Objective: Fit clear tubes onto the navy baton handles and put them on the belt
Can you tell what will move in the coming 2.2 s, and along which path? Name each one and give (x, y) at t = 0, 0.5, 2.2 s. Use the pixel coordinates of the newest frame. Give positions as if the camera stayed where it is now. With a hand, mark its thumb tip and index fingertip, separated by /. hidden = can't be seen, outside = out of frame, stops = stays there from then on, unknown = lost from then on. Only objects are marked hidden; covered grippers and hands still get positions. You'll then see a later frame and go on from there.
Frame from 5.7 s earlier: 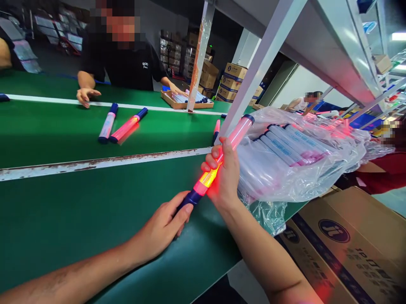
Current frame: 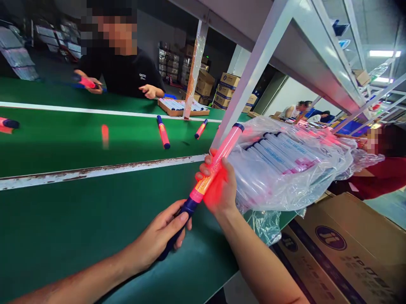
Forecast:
navy baton handle: (177, 228) (180, 222) (184, 216)
left hand: (189, 211)/(192, 218) (189, 213)/(189, 230) (201, 222)/(196, 194)
right hand: (223, 157)/(215, 151) (222, 155)/(216, 158) (218, 144)/(214, 135)

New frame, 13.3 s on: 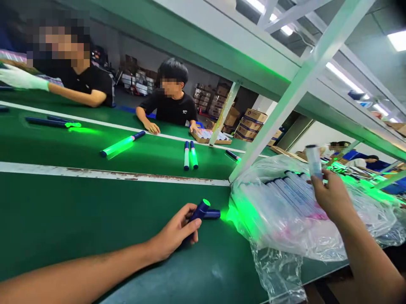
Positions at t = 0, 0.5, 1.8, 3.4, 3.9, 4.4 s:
navy baton handle: (194, 221) (203, 227) (204, 242) (150, 160) stops
clear tube with navy cap: (317, 173) (235, 191) (248, 194) (178, 156) stops
navy baton handle: (206, 215) (206, 215) (206, 215) (205, 209) (209, 223) (209, 224)
left hand: (202, 218)/(201, 215) (206, 226)/(208, 231) (209, 238)/(213, 240) (209, 210)/(204, 205) (214, 224)/(216, 216) (214, 225)/(214, 214)
right hand: (308, 178)/(306, 176) (243, 184)/(243, 176) (255, 177)/(246, 174) (279, 189)/(283, 190) (273, 174)/(262, 166) (259, 177)/(253, 176)

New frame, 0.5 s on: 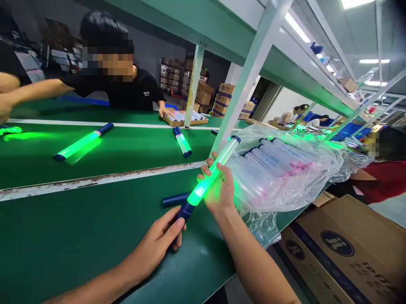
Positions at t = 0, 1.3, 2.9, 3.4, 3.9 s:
navy baton handle: (178, 224) (178, 242) (98, 162) stops
clear tube with navy cap: (214, 171) (225, 172) (140, 149) stops
navy baton handle: (178, 199) (178, 199) (185, 199) (187, 214) (188, 215)
left hand: (184, 220)/(189, 222) (187, 232)/(195, 231) (189, 198)/(185, 194) (193, 214)/(196, 203) (194, 214)/(195, 201)
right hand: (216, 164)/(216, 156) (220, 155)/(212, 153) (255, 159)/(258, 159) (244, 146)/(233, 140) (231, 153)/(226, 153)

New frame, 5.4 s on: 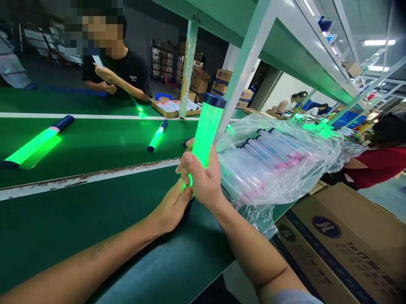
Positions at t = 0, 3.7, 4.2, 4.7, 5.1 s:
navy baton handle: hidden outside outside (70, 211) (177, 201)
left hand: (190, 187)/(202, 174) outside unknown

